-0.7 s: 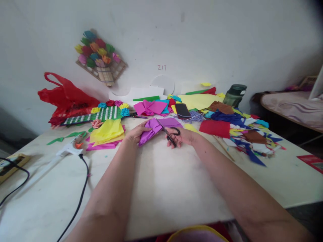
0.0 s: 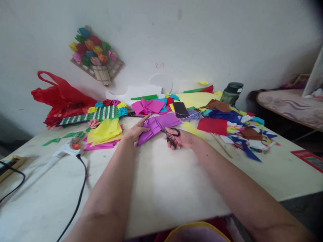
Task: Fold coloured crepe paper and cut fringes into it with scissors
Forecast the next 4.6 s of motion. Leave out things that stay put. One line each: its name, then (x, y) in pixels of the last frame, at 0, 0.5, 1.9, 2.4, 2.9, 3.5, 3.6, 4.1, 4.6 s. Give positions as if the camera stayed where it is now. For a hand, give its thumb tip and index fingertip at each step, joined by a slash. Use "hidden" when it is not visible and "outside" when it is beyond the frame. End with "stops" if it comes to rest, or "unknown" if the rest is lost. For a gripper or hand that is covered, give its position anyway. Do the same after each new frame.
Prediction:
left hand: (150, 131)/(150, 114) (149, 129)/(148, 112) (148, 127)/(146, 111) (149, 127)/(148, 114) (152, 129)/(154, 117) (151, 127)/(153, 117) (151, 126)/(152, 117) (152, 128)/(154, 118) (154, 128)/(155, 118)
right hand: (167, 128)/(166, 139) (165, 130)/(165, 136) (162, 133)/(167, 137) (163, 133)/(166, 136) (163, 131)/(167, 137) (163, 133)/(164, 135) stops

